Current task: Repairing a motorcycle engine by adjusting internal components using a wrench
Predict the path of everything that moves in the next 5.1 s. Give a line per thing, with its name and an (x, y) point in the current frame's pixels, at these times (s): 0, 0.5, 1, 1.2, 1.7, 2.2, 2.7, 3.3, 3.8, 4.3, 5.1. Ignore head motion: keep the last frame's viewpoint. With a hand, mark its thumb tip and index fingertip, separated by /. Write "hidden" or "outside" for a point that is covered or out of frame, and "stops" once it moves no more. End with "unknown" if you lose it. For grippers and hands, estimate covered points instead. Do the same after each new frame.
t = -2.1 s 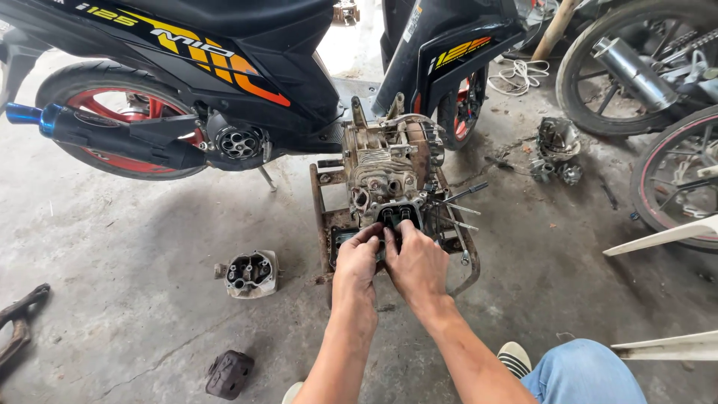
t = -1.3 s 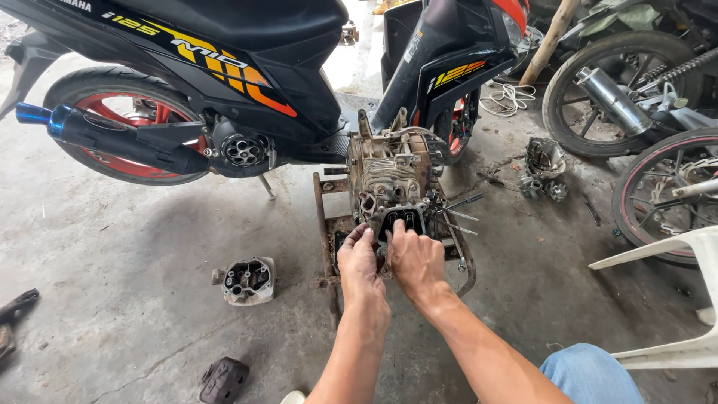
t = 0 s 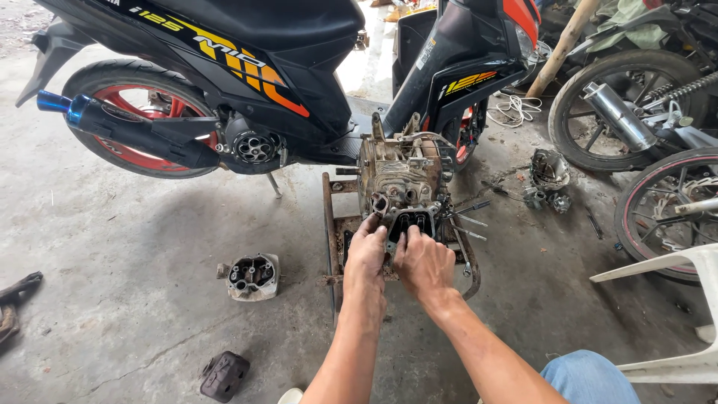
silver combination wrench: hidden hidden (462, 249) (463, 246) (476, 236) (504, 244) (465, 236) (462, 240) (453, 248) (447, 253) (439, 257)
left hand: (383, 229)/(375, 213) (387, 227)/(375, 214) (385, 234)/(392, 241) (392, 231)/(395, 236) (386, 231)/(386, 233) (390, 219)/(393, 219) (418, 240)/(416, 238) (419, 236)/(417, 238) (417, 237)/(418, 240) (420, 235)/(419, 237) (410, 235)/(416, 244)
right hand: (404, 237)/(411, 242) (401, 236)/(411, 244) (468, 265)/(471, 267) (465, 257)/(470, 264) (476, 247)/(483, 257) (521, 264)/(506, 256) (496, 242)/(493, 248) (487, 243)/(491, 246) (466, 253)/(469, 257) (455, 258)/(459, 268) (448, 264)/(452, 282)

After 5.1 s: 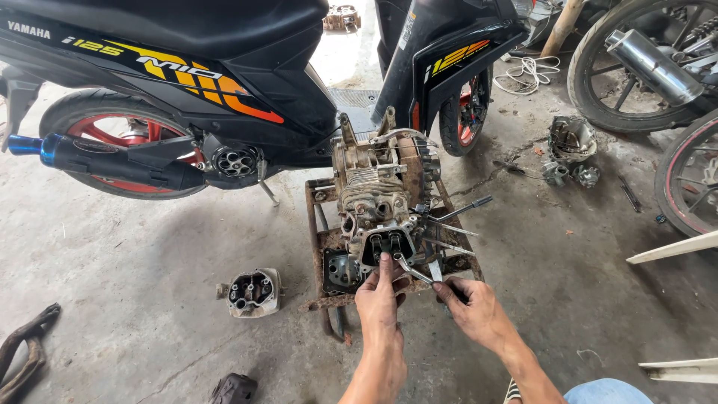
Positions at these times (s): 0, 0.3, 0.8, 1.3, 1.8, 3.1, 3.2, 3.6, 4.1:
silver combination wrench: (427, 279) (427, 281) (427, 281) (420, 286) (414, 289) (447, 281) (451, 279) (439, 282) (430, 282)
left hand: (388, 260)/(399, 268) (395, 280)/(393, 268) (393, 292)/(399, 268) (389, 299)/(394, 264) (389, 302)/(393, 266) (400, 272)/(398, 262) (397, 281)/(397, 261) (390, 295)/(389, 255) (388, 295)/(391, 256)
right hand: (437, 288)/(445, 307) (439, 289)/(443, 301) (438, 290)/(442, 303) (426, 293)/(428, 315) (420, 297)/(420, 323) (451, 293)/(454, 293) (457, 291)/(469, 292) (445, 291)/(456, 293) (437, 288)/(441, 294)

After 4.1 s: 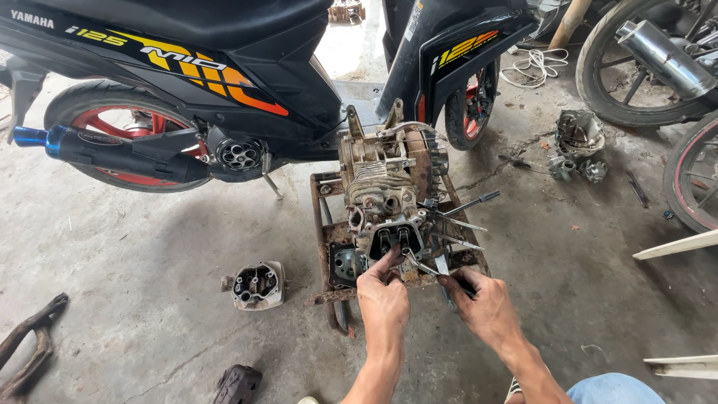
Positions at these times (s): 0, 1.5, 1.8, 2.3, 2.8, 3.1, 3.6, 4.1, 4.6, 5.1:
silver combination wrench: (436, 275) (423, 272) (420, 275) (411, 282) (396, 296) (407, 291) (425, 275) (426, 272) (418, 282) (413, 287)
left hand: (393, 288)/(397, 249) (382, 274)/(380, 249) (380, 271)/(381, 249) (382, 274)/(379, 250) (382, 270)/(380, 252) (387, 272)/(379, 252) (389, 265)/(379, 250) (388, 261)/(380, 251) stops
right hand: (443, 281)/(447, 287) (429, 281)/(447, 289) (426, 282)/(441, 288) (415, 287)/(420, 307) (400, 310)/(395, 314) (416, 305)/(405, 304) (449, 291)/(438, 284) (447, 287)/(444, 276) (432, 293)/(424, 298) (421, 297)/(413, 300)

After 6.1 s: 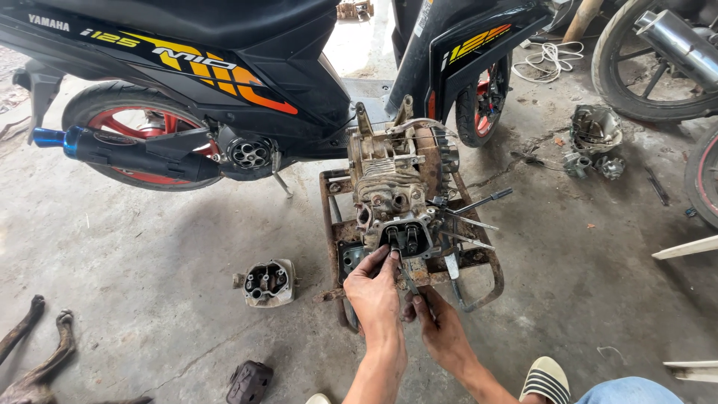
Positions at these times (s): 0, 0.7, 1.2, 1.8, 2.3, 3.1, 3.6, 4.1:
silver combination wrench: (413, 287) (426, 288) (429, 277) (425, 280) (423, 282) (420, 285) stops
left hand: (394, 257)/(389, 247) (378, 233)/(354, 208) (394, 230)/(384, 208) (396, 232)/(391, 213) stops
right hand: (416, 298)/(406, 303) (425, 298)/(422, 303) (436, 287)/(436, 300) (432, 286)/(431, 295) (427, 290)/(441, 313) (424, 292)/(432, 317) (422, 293)/(428, 318) (419, 293)/(419, 313)

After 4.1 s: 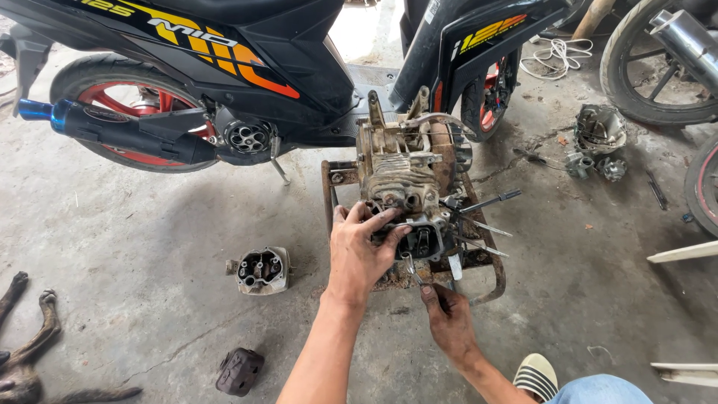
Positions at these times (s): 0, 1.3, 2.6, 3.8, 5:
silver combination wrench: (421, 283) (441, 268) (444, 264) (444, 268) (450, 215)
left hand: (406, 231)/(399, 213) (402, 238)/(394, 209) (408, 235)/(394, 217) (406, 237)/(395, 217) (395, 255)/(376, 209)
right hand: (424, 291)/(423, 311) (445, 271)/(470, 287) (441, 262)/(475, 284) (442, 269)/(475, 284) (437, 233)/(453, 213)

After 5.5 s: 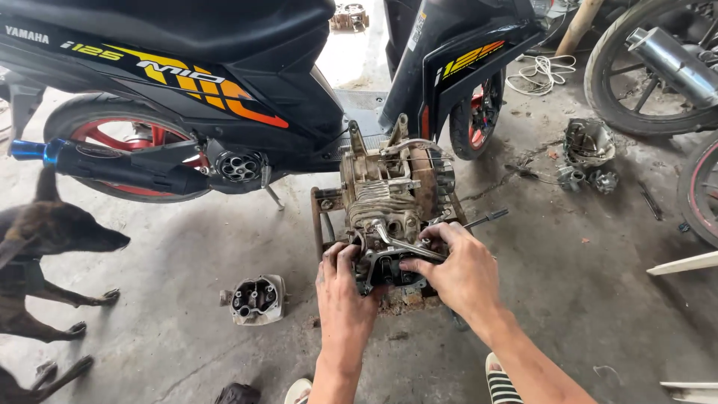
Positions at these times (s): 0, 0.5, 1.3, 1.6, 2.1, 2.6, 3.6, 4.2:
silver combination wrench: (413, 249) (407, 273) (453, 220) (504, 233) (473, 227) (509, 224) (403, 301) (402, 302)
left hand: (383, 294)/(359, 250) (387, 292)/(356, 241) (392, 284)/(358, 236) (396, 289)/(354, 246) (412, 278)/(374, 241) (409, 280)/(387, 244) (395, 279)/(379, 239) (384, 288)/(373, 233)
right hand: (404, 270)/(423, 245) (410, 269)/(422, 237) (453, 243)/(452, 223) (503, 245)/(496, 232) (473, 251)/(476, 232) (504, 236)/(511, 222) (419, 296)/(425, 303) (411, 267)/(433, 244)

